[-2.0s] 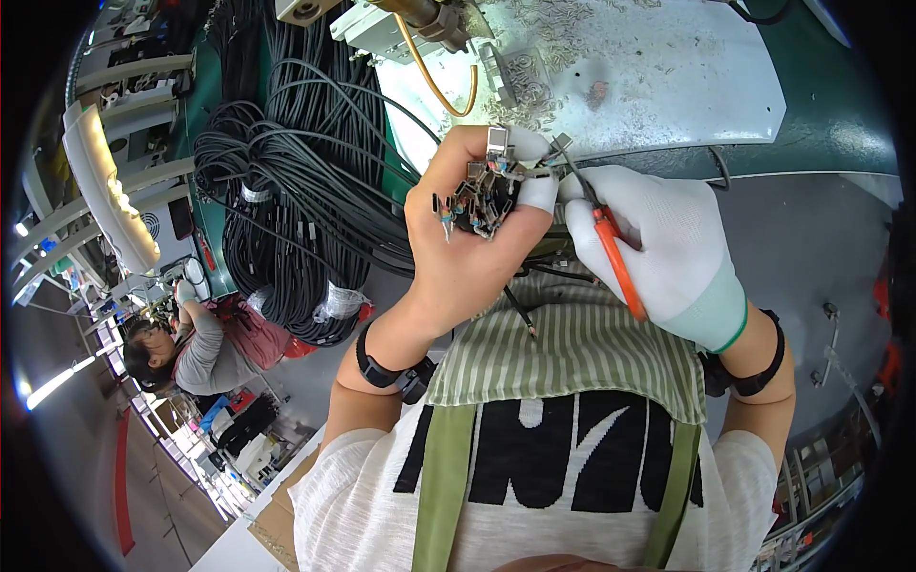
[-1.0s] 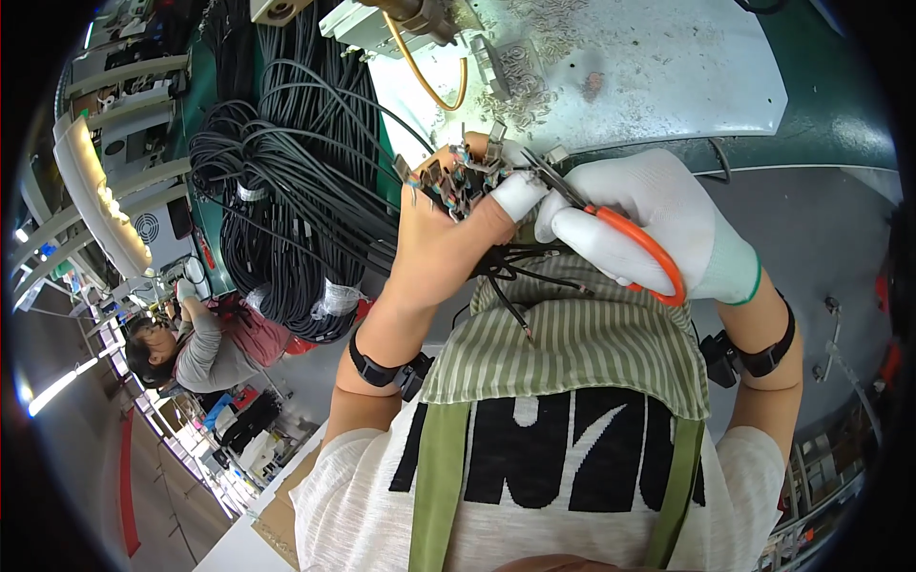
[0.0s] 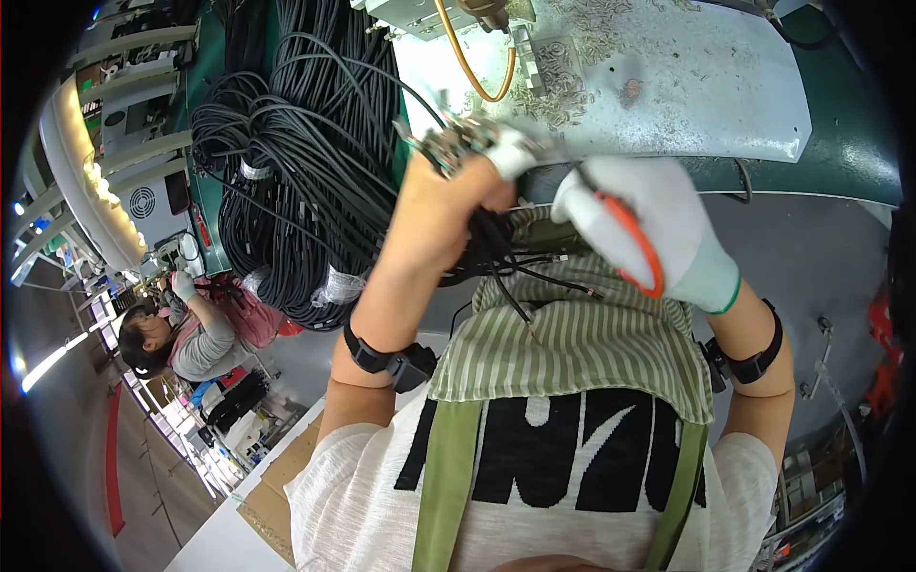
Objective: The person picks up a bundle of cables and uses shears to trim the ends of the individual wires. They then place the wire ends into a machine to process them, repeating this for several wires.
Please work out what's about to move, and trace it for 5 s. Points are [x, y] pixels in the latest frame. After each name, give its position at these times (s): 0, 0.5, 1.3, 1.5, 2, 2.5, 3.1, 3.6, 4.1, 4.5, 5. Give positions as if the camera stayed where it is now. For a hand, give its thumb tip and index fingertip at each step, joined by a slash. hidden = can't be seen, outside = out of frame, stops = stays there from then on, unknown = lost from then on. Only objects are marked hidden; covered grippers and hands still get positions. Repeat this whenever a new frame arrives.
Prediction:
orange-handled shears: [613, 207] [580, 24] [572, 14] [574, 18] [571, 266] [563, 300] [633, 208] [589, 201] [688, 191] [725, 196] [636, 230]
bundle of black cables: [343, 174] [323, 150] [323, 135] [316, 139] [320, 193] [325, 209] [329, 198] [330, 208] [342, 200] [398, 194] [367, 198]
left hand: [506, 152]/[506, 143] [492, 49]/[492, 46] [507, 56]/[486, 29] [510, 59]/[492, 33] [495, 192]/[466, 184] [508, 219]/[476, 214] [510, 189]/[501, 162] [470, 170]/[500, 145] [542, 201]/[563, 182] [611, 228]/[619, 205] [570, 196]/[569, 168]
right hand: [575, 196]/[576, 206] [547, 27]/[568, 62] [540, 33]/[560, 63] [537, 41]/[554, 65] [552, 254]/[536, 301] [542, 260]/[529, 320] [584, 189]/[610, 201] [557, 210]/[569, 180] [624, 190]/[632, 185] [689, 187]/[690, 224] [621, 205]/[640, 175]

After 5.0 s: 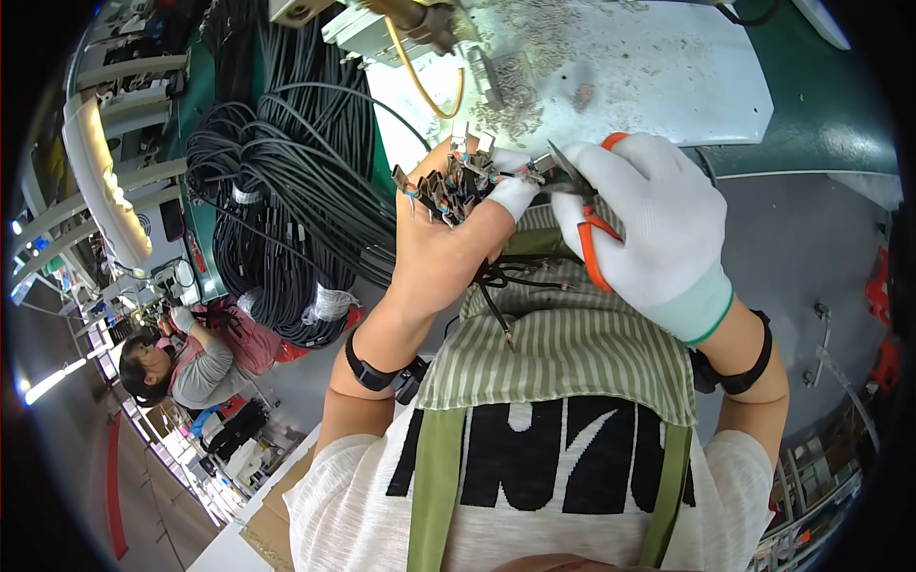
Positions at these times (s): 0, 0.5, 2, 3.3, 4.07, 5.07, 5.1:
orange-handled shears: [590, 217] [571, 234] [529, 48] [583, 64] [559, 209] [574, 216] [573, 214]
bundle of black cables: [341, 204] [329, 211] [301, 175] [298, 172] [319, 211] [333, 201] [333, 201]
left hand: [524, 192]/[522, 167] [513, 193]/[503, 156] [453, 78]/[447, 89] [435, 100]/[433, 97] [477, 210]/[487, 179] [512, 198]/[499, 151] [512, 197]/[499, 152]
right hand: [573, 196]/[588, 166] [554, 217]/[550, 189] [493, 61]/[514, 89] [550, 66]/[559, 72] [540, 201]/[539, 168] [548, 207]/[556, 191] [549, 206]/[557, 191]

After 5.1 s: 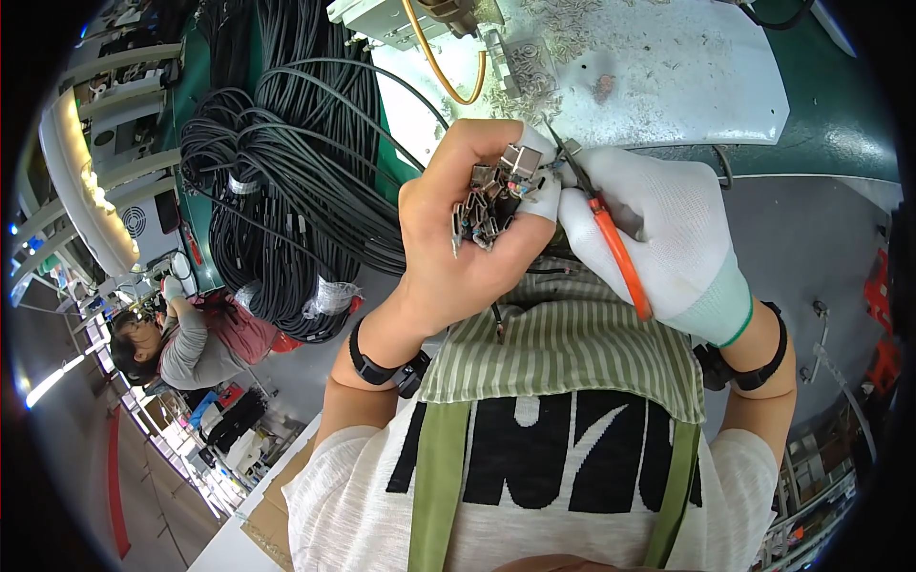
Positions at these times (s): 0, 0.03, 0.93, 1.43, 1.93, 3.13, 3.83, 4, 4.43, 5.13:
orange-handled shears: [601, 217] [601, 215] [563, 191] [540, 21] [544, 16] [604, 170] [594, 240] [592, 243] [580, 218] [565, 37]
bundle of black cables: [341, 197] [341, 197] [326, 191] [304, 148] [305, 144] [321, 207] [336, 201] [337, 198] [336, 197] [306, 170]
left hand: [536, 195]/[525, 145] [537, 195]/[526, 146] [499, 147]/[500, 145] [473, 52]/[465, 53] [477, 51]/[455, 35] [515, 223]/[512, 193] [537, 192]/[518, 166] [537, 200]/[519, 177] [533, 180]/[513, 164] [470, 66]/[463, 74]
right hand: [575, 207]/[583, 189] [576, 206]/[584, 189] [536, 178]/[544, 195] [504, 30]/[533, 58] [504, 27]/[526, 56] [564, 198]/[574, 208] [578, 236]/[583, 218] [571, 242]/[578, 226] [578, 197]/[585, 177] [534, 49]/[551, 73]

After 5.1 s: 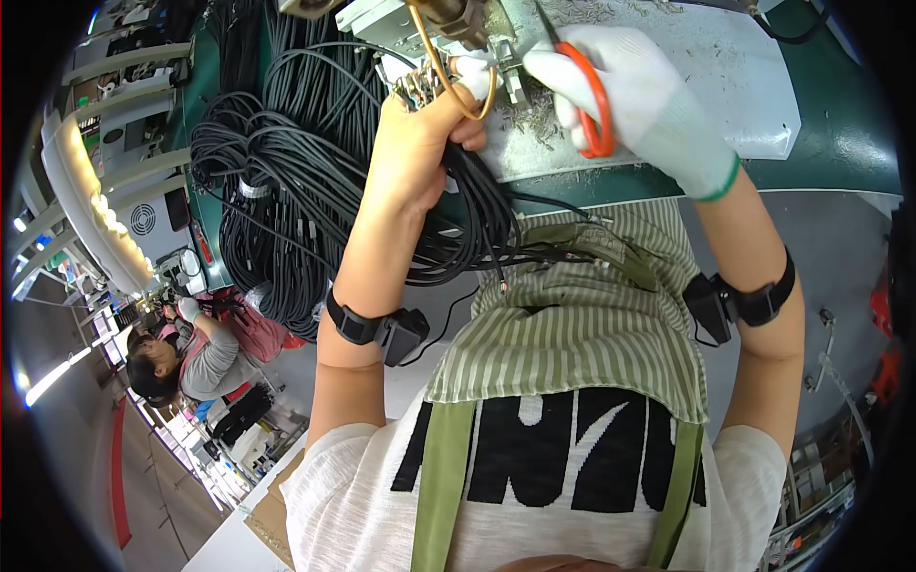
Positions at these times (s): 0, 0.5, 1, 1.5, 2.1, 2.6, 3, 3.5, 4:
orange-handled shears: [572, 57] [553, 35] [549, 41] [597, 180] [627, 218] [611, 271] [588, 255] [598, 124] [555, 38]
bundle of black cables: [318, 190] [316, 166] [315, 174] [339, 211] [348, 234] [355, 233] [349, 228] [327, 200] [307, 167]
left hand: [478, 85]/[471, 94] [484, 75]/[477, 68] [485, 82]/[476, 70] [522, 245]/[526, 229] [543, 231]/[519, 200] [547, 224]/[532, 201] [542, 213]/[519, 188] [483, 114]/[477, 120] [480, 73]/[472, 77]
right hand: [542, 70]/[558, 93] [512, 45]/[527, 70] [510, 53]/[521, 75] [587, 164]/[599, 143] [585, 228]/[597, 194] [592, 269]/[600, 246] [580, 226]/[608, 219] [563, 135]/[574, 130] [506, 44]/[545, 79]

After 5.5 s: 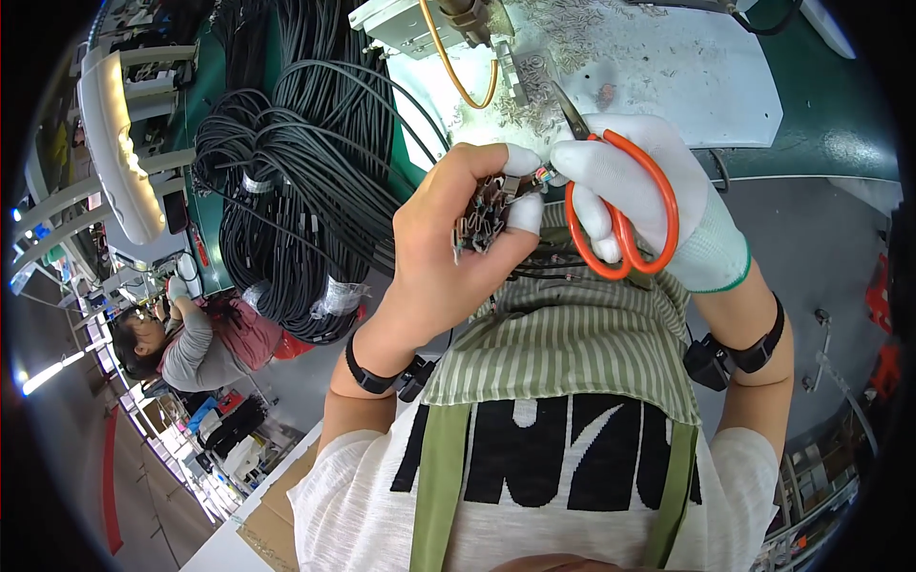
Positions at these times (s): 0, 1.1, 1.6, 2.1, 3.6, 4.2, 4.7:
orange-handled shears: [604, 152] [575, 214] [596, 218] [596, 225] [544, 28] [550, 39] [547, 36]
bundle of black cables: [343, 193] [350, 191] [357, 193] [359, 197] [330, 137] [328, 159] [333, 154]
left hand: [521, 200]/[515, 165] [523, 176]/[504, 160] [527, 188]/[519, 145] [536, 192]/[525, 150] [486, 67]/[476, 61] [479, 77]/[477, 70] [507, 63]/[481, 52]
right hand: [567, 154]/[583, 200] [572, 196]/[584, 173] [574, 210]/[583, 194] [570, 215]/[581, 202] [511, 35]/[528, 60] [511, 50]/[533, 75] [508, 45]/[531, 71]

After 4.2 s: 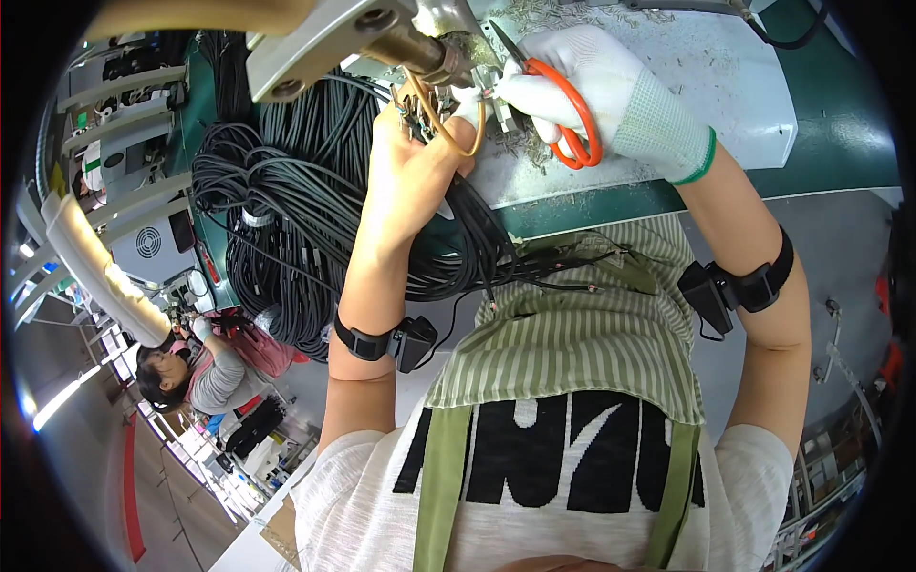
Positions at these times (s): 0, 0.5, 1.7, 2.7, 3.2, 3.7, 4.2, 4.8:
orange-handled shears: [547, 73] [543, 68] [648, 163] [631, 231] [623, 220] [590, 280] [573, 269] [563, 94]
bundle of black cables: [321, 214] [325, 211] [334, 235] [358, 260] [350, 262] [352, 266] [354, 255] [323, 220]
left hand: [470, 117]/[469, 104] [499, 103]/[473, 85] [482, 209]/[477, 189] [553, 245]/[538, 218] [544, 249]/[525, 216] [530, 237]/[520, 219] [535, 225]/[516, 207] [475, 125]/[471, 127]
right hand: [502, 92]/[528, 113] [500, 83]/[527, 107] [605, 151]/[628, 133] [586, 240]/[595, 272] [577, 223]/[587, 215] [572, 273]/[575, 250] [567, 235]/[578, 222] [529, 104]/[540, 117]

